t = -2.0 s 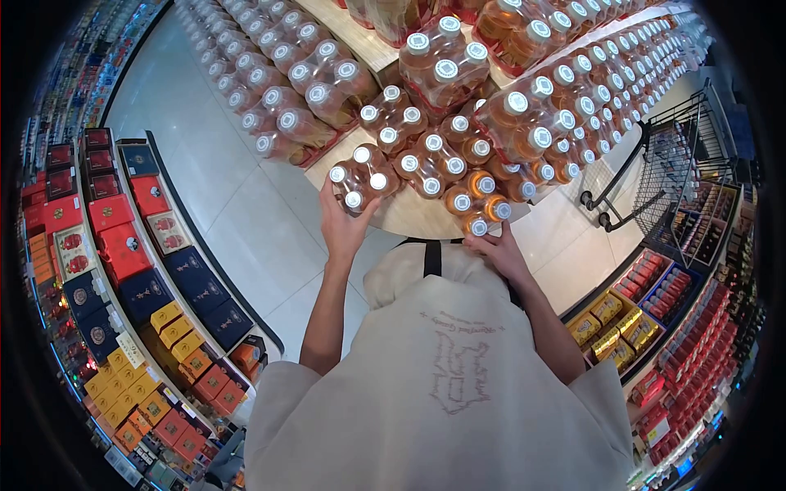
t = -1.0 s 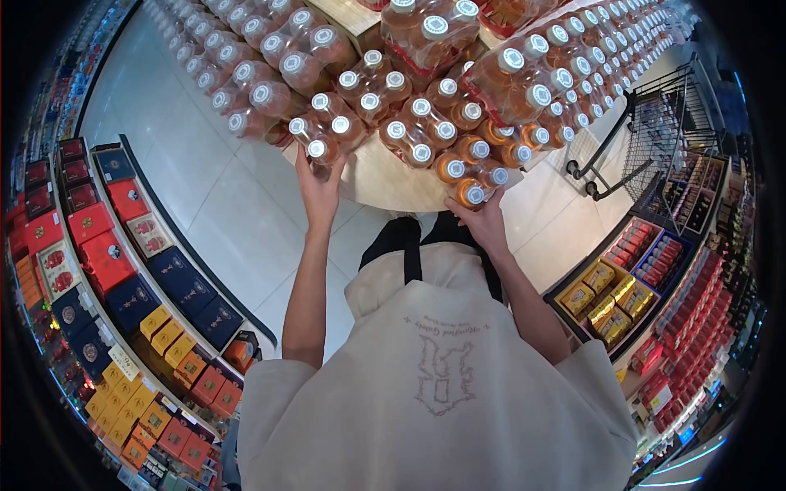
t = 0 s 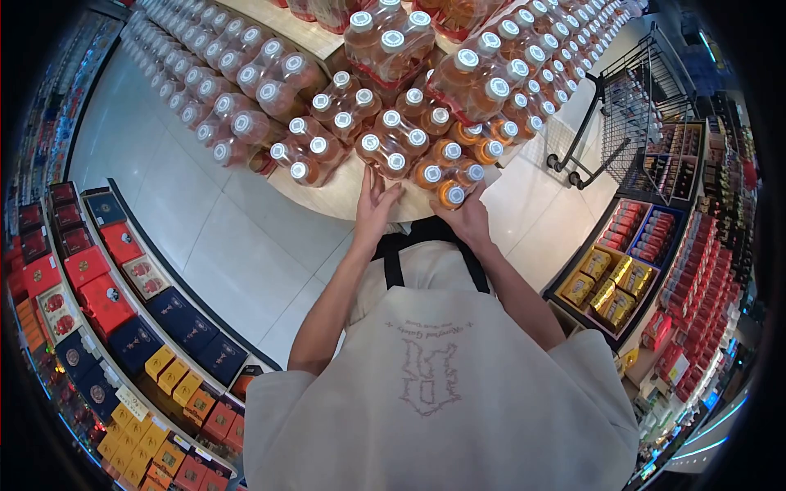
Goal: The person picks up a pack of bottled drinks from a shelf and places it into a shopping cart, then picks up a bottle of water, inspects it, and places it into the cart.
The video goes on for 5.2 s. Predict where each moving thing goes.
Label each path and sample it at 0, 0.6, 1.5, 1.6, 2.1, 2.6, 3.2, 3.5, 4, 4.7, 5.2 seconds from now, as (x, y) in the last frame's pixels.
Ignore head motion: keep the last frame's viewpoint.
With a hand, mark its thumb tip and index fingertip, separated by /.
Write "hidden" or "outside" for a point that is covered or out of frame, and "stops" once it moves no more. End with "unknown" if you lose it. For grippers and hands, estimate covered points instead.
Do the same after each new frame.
four-pack of amber drink bottles: hidden hidden hidden hidden hidden outside outside outside outside (644, 20) (634, 144)
left hand: (395, 188)/(366, 168) (431, 210)/(414, 182) (468, 264)/(470, 261) (485, 274)/(486, 271) (584, 276)/(566, 287) (625, 164)/(617, 161) (618, 44)/(620, 32) (597, 22)/outside (596, 20)/outside (620, 75)/(617, 65) (638, 173)/(607, 143)
right hand: (432, 205)/(474, 176) (432, 205)/(468, 174) (503, 269)/(497, 250) (517, 269)/(510, 253) (573, 248)/(566, 237) (615, 183)/(607, 177) (639, 59)/(634, 52) (618, 3)/outside (609, 1)/outside (664, 37)/(656, 3) (669, 171)/(659, 136)

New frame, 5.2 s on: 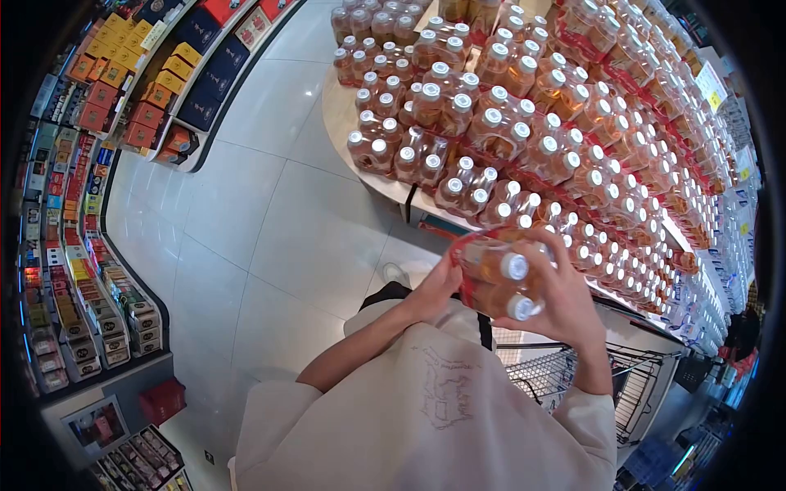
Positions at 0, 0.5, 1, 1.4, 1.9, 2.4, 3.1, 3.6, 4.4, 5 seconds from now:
four-pack of amber drink bottles: (501, 273) (338, 220) (315, 119) (336, 89) (344, 91) stops
four-pack of amber drink bottles: (443, 102) (443, 102) (443, 102) (443, 102) (443, 102) (443, 102) (443, 102) (452, 100) (425, 81) (428, 82)
left hand: (461, 267)/(476, 238) (301, 214)/(331, 204) (290, 112)/(311, 120) (323, 77)/(343, 89) (328, 75)/(336, 88) (327, 87)/(336, 101) (308, 82)/(314, 87) (440, 121)/(442, 60) (422, 98)/(419, 47) (422, 96)/(418, 45)
right hand: (500, 320)/(517, 246) (325, 252)/(329, 179) (303, 124)/(327, 88) (310, 95)/(332, 72) (322, 102)/(325, 112) (333, 104)/(332, 110) (337, 148)/(339, 151) (366, 225)/(365, 220) (464, 191)/(470, 184) (476, 133)/(498, 84)

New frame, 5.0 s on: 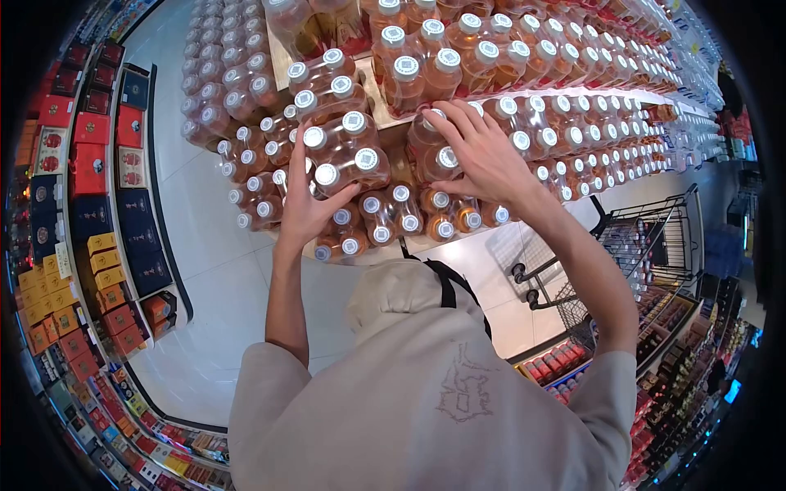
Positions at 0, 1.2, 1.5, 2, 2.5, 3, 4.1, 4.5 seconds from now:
four-pack of amber drink bottles: (442, 146) (433, 145) (428, 148) stops
four-pack of amber drink bottles: (518, 128) (502, 132) (490, 134) stops
four-pack of amber drink bottles: (565, 125) (565, 125) (565, 125) (565, 125) (556, 126) (550, 124) (550, 127) (538, 123)
left hand: (358, 187)/(304, 125) (447, 197)/(443, 142) (456, 190)/(449, 137) (527, 258)/(535, 242) (502, 266)/(499, 254) (533, 206)/(537, 172) (584, 158)/(585, 120) (584, 155)/(581, 108)
right hand: (439, 180)/(430, 114) (511, 165)/(507, 89) (501, 170)/(492, 90) (534, 190)/(541, 121) (573, 162)/(577, 93) (560, 154)/(565, 92) (608, 146)/(604, 86) (602, 144)/(601, 96)

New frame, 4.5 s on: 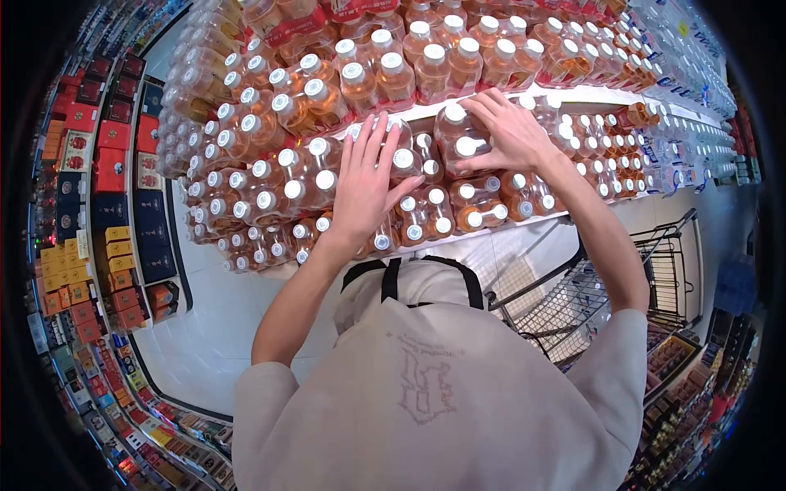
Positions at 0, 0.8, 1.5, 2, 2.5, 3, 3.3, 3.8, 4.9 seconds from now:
four-pack of amber drink bottles: (467, 136) (449, 145) (449, 145) (449, 145) (449, 145) (449, 145) (449, 145) (449, 145) hidden
four-pack of amber drink bottles: (542, 126) (528, 132) (509, 130) (519, 145) (522, 137) stops
black wire shopping cart: (596, 288) (596, 288) (596, 288) (596, 288) (596, 288) (596, 288) (607, 357) (620, 359) (645, 359)
left hand: (419, 182)/(397, 127) (416, 167)/(402, 126) (415, 170)/(400, 131) (414, 171)/(407, 138) (410, 187)/(409, 147) (504, 340)/(512, 337) (521, 386)/(528, 380) (555, 357)/(557, 347) (676, 259)/(675, 246)
right hand: (460, 163)/(467, 100) (518, 131)/(540, 91) (500, 148)/(520, 92) (539, 158)/(569, 156) (454, 333)/(458, 326) (506, 365)/(515, 366) (538, 348)/(547, 347) (537, 370)/(548, 362) (579, 381)/(583, 392)

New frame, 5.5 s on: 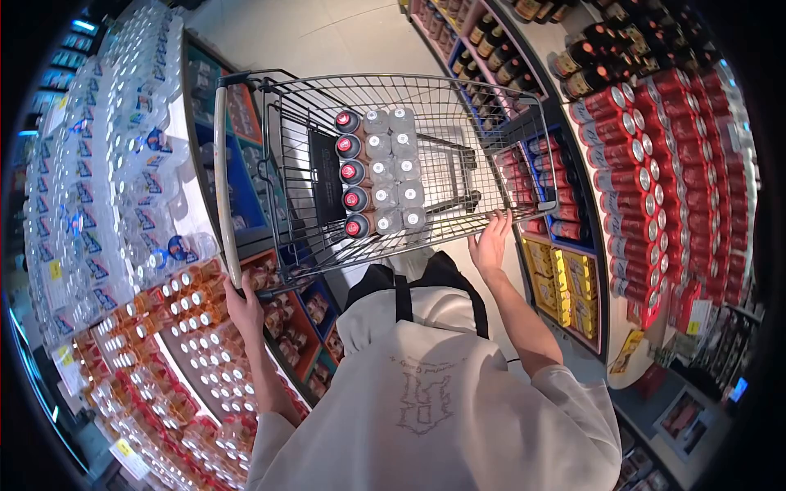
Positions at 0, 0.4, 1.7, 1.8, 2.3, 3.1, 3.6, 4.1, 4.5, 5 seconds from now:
black wire shopping cart: (393, 166) (380, 171) (302, 117) (295, 111) (294, 77) (296, 53) (293, 50) (298, 56) (301, 55) (315, 51)
clear water bottle with blue-green label: (414, 218) (414, 218) (414, 218) (414, 218) (414, 218) (414, 218) (414, 218) (278, 70) (271, 60) (265, 43)
left hand: (242, 276)/(235, 274) (266, 312)/(259, 311) (351, 265)/(359, 254) (323, 256)/(331, 245) (228, 150)/(223, 143) (275, 102)/(271, 114) (264, 90)/(263, 91) (259, 88)/(258, 88) (252, 90)/(252, 89) (221, 66)/(212, 62)
right hand: (472, 234)/(489, 216) (478, 212)/(484, 191) (307, 233)/(280, 203) (314, 220)/(285, 195) (326, 160)/(296, 143) (274, 67)/(276, 63) (285, 81)/(293, 68) (258, 61)/(267, 54) (254, 52)/(258, 44) (205, 11)/(210, 5)

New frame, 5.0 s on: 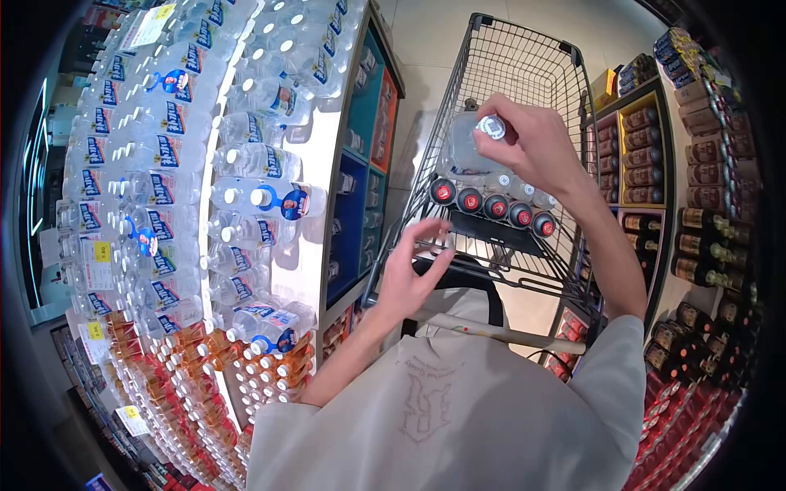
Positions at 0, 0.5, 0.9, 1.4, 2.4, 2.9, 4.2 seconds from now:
clear water bottle with blue-green label: (479, 141) (434, 200) (393, 204) (362, 216) (276, 123) (269, 128) (320, 59)
left hand: (450, 253)/(438, 219) (444, 234)/(435, 201) (416, 237)/(390, 200) (317, 202)/(313, 178) (259, 112)/(244, 112) (255, 118)/(239, 124) (462, 258)/(462, 258)
right hand: (481, 135)/(489, 117) (483, 146)/(457, 148) (412, 267)/(415, 199) (397, 267)/(392, 198) (312, 145)/(321, 123) (290, 150)/(300, 129) (473, 153)/(484, 138)

